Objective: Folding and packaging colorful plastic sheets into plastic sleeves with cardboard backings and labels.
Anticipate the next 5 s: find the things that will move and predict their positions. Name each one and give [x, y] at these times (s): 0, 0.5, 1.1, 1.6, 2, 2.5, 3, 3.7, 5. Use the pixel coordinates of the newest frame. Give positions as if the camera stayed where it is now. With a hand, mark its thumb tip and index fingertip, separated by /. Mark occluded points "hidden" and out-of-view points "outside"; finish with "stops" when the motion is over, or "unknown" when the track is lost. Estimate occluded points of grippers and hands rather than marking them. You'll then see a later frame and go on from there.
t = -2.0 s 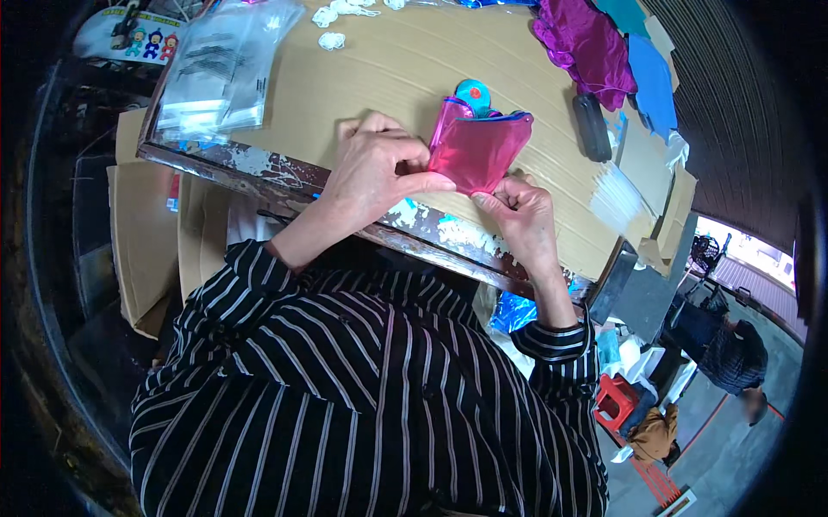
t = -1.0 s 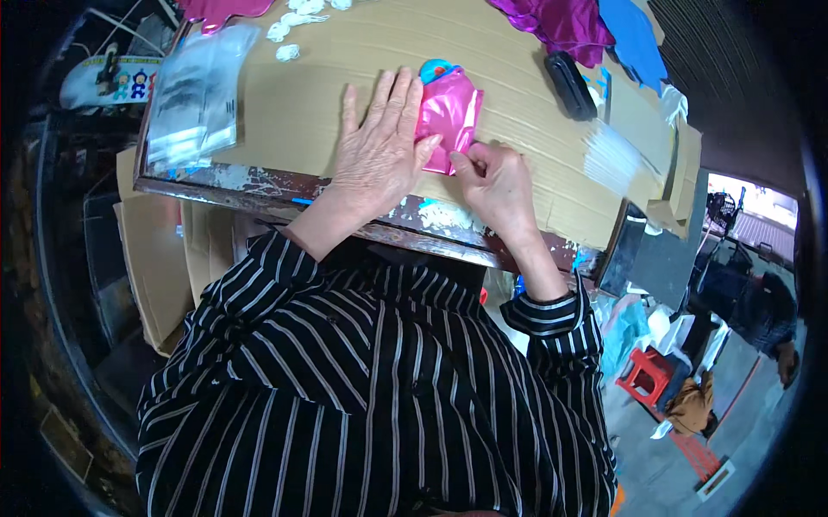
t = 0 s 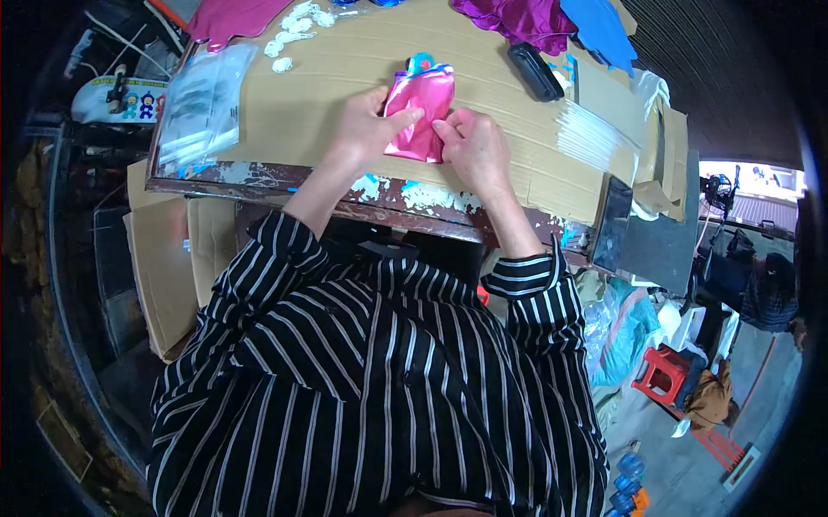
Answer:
pink and blue foil sheets: [419, 112] [425, 132] [415, 151] [416, 146] [415, 137] [409, 143] [411, 150] [421, 163] [438, 164]
left hand: [418, 111]/[411, 99] [411, 131]/[420, 110] [405, 158]/[417, 128] [408, 153]/[414, 127] [412, 144]/[413, 118] [403, 141]/[409, 118] [402, 151]/[411, 120] [417, 170]/[426, 152] [412, 136]/[421, 125]
right hand: [438, 124]/[448, 130] [474, 126]/[455, 127] [453, 141]/[454, 152] [447, 129]/[458, 145] [450, 139]/[450, 137] [472, 147]/[461, 140] [448, 164]/[444, 154] [453, 151]/[449, 153] [475, 154]/[470, 152]

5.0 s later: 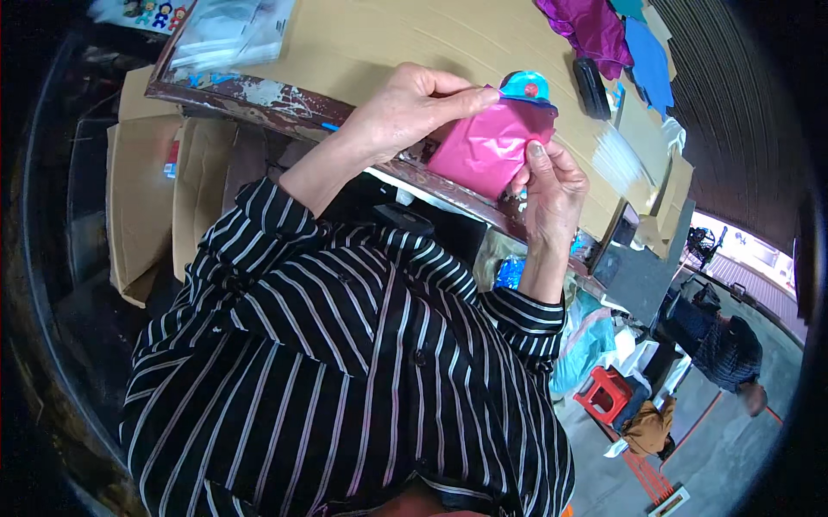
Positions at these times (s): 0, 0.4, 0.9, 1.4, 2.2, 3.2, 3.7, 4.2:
pink and blue foil sheets: [494, 142] [512, 134] [508, 135] [507, 141] [477, 135] [469, 131] stops
left hand: [485, 106]/[489, 99] [485, 119]/[485, 101] [481, 107]/[490, 104] [484, 112]/[499, 93] [466, 99]/[465, 94] [455, 93]/[472, 87] [428, 109]/[463, 96] [444, 124]/[471, 110]
right hand: [532, 144]/[525, 140] [543, 149]/[538, 145] [541, 153]/[540, 147] [537, 158]/[537, 151] [512, 132]/[510, 133] [503, 116]/[507, 115] [504, 148]/[502, 117] [502, 159]/[499, 117]

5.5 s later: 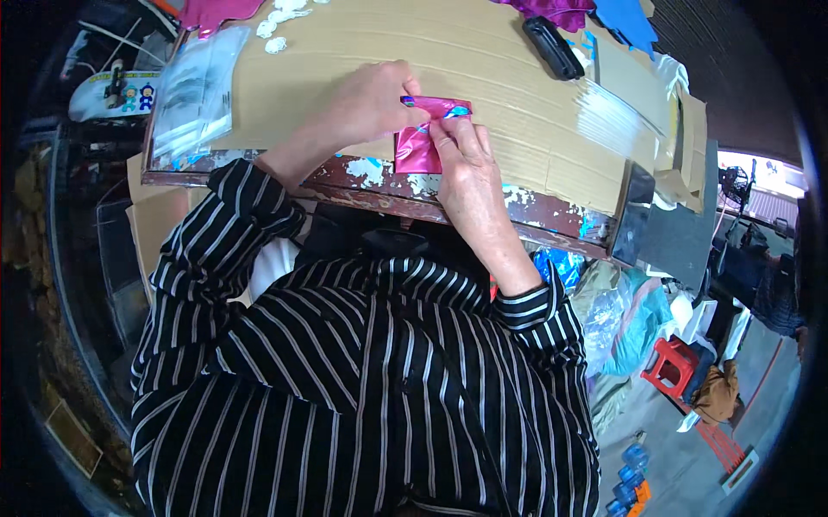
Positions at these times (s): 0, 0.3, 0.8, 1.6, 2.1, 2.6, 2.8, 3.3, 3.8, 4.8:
pink and blue foil sheets: [427, 134] [447, 118] [471, 120] [462, 115] [470, 131] [506, 152] [600, 183] [658, 255] [664, 265] [452, 56]
cardboard backing with blue label: [631, 80] [631, 80] [631, 80] [631, 80] [631, 80] [631, 80] [631, 80] [616, 78] [652, 65] [408, 107]
left hand: [415, 113]/[407, 97] [428, 125]/[428, 108] [458, 123]/[466, 91] [492, 63]/[485, 65] [492, 94]/[491, 82] [555, 100]/[536, 112] [611, 99]/[590, 99] [596, 54]/[593, 35] [633, 14]/[621, 1] [383, 94]/[373, 97]
right hand: [446, 164]/[438, 125] [450, 135]/[442, 127] [505, 119]/[503, 147] [502, 103]/[496, 101] [517, 128]/[513, 125] [546, 155]/[542, 152] [625, 205]/[623, 200] [665, 276]/[665, 269] [669, 282]/[669, 271] [485, 81]/[482, 80]

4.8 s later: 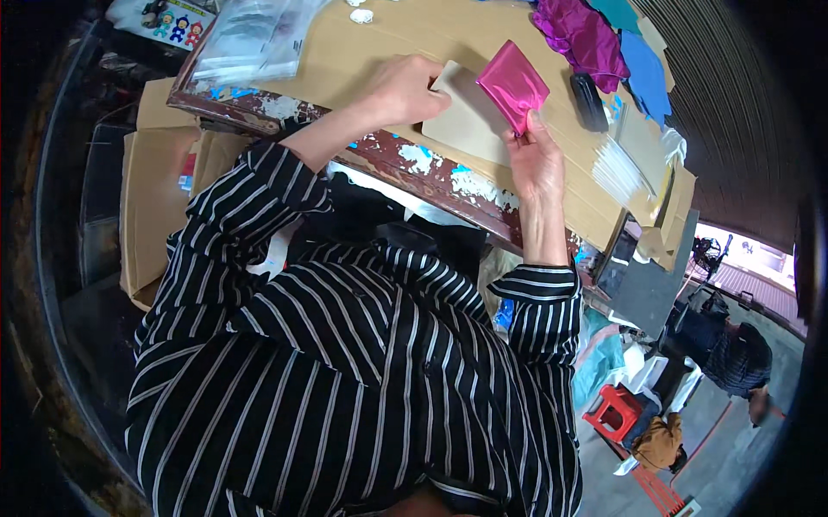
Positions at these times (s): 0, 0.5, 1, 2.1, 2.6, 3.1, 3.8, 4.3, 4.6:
pink and blue foil sheets: [512, 85] [505, 87] [488, 122] [488, 128] [494, 130] stops
cardboard backing with blue label: [468, 116] [487, 123] stops
left hand: [442, 98]/[430, 98] [398, 123]/[400, 84] [480, 145]/[502, 81] unknown
right hand: [535, 115]/[530, 113] [528, 115]/[524, 113] [506, 126]/[502, 130] [502, 144]/[510, 129] [511, 133]/[515, 119] [510, 135]/[507, 141] [511, 141]/[508, 145] stops

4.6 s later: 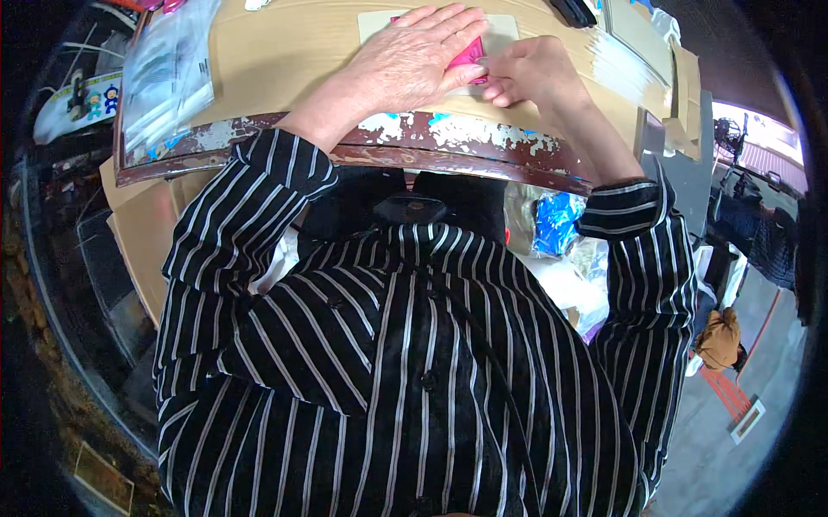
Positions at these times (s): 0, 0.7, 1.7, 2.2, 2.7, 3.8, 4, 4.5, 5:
pink and blue foil sheets: [464, 56] [450, 52] [453, 57] [457, 65] [454, 58] [441, 58] [436, 54] stops
cardboard backing with blue label: [440, 54] [440, 54] [444, 52] [434, 51] [437, 50] [425, 56] [420, 54] [432, 52] [430, 52]
small white ribbon bundle: [257, 4] [257, 4] [257, 4] [257, 4] [257, 4] [264, 3] [323, 26] [397, 50] hidden
left hand: [477, 71]/[482, 17] [468, 68]/outside [459, 86]/[478, 34] [469, 86]/[478, 33] [467, 82]/[467, 25] [260, 4]/outside [321, 30]/[328, 17] [393, 58]/[399, 47] [394, 45]/[381, 31]
right hand: [482, 61]/[485, 73] [477, 82]/[467, 48] [526, 62]/[518, 46] [496, 67]/[489, 41] [486, 79]/[484, 49] [491, 76]/[483, 46] [490, 74]/[486, 48] [487, 76]/[485, 50] [480, 72]/[479, 47]

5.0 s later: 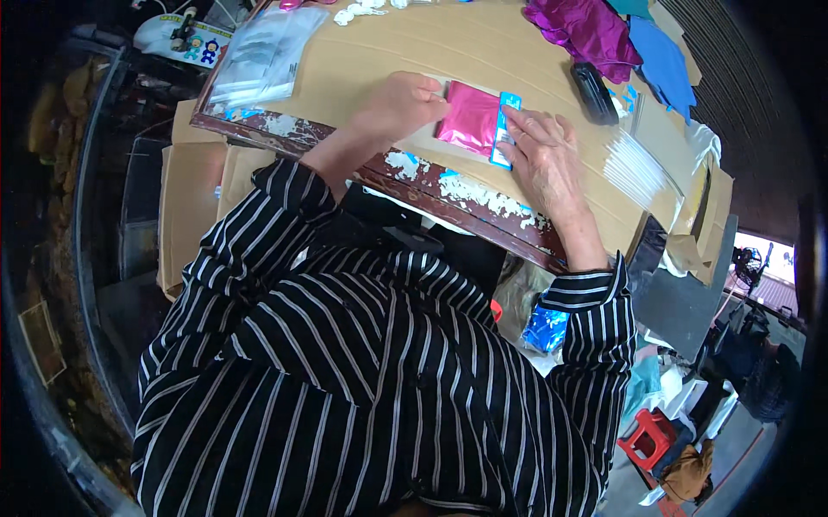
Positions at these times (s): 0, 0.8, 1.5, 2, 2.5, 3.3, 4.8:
pink and blue foil sheets: [470, 119] [467, 121] [480, 129] [496, 134] [543, 126] [554, 149] [552, 187]
cardboard backing with blue label: [459, 118] [457, 121] [466, 123] [484, 129] [527, 122] [532, 134] [539, 182]
clear plastic sleeve: hidden hidden hidden hidden [262, 57] [248, 61] [475, 86]
left hand: [440, 105]/[436, 90] [449, 114]/[436, 83] [481, 151]/[498, 101] [494, 148]/[505, 98] [281, 33]/[271, 26] [219, 63]/[213, 58] [479, 133]/[467, 111]
right hand: [502, 146]/[509, 124] [501, 146]/[507, 126] [504, 149]/[514, 132] [521, 131]/[527, 139] [566, 147]/[564, 144] [570, 180]/[569, 163] [581, 208]/[580, 205]

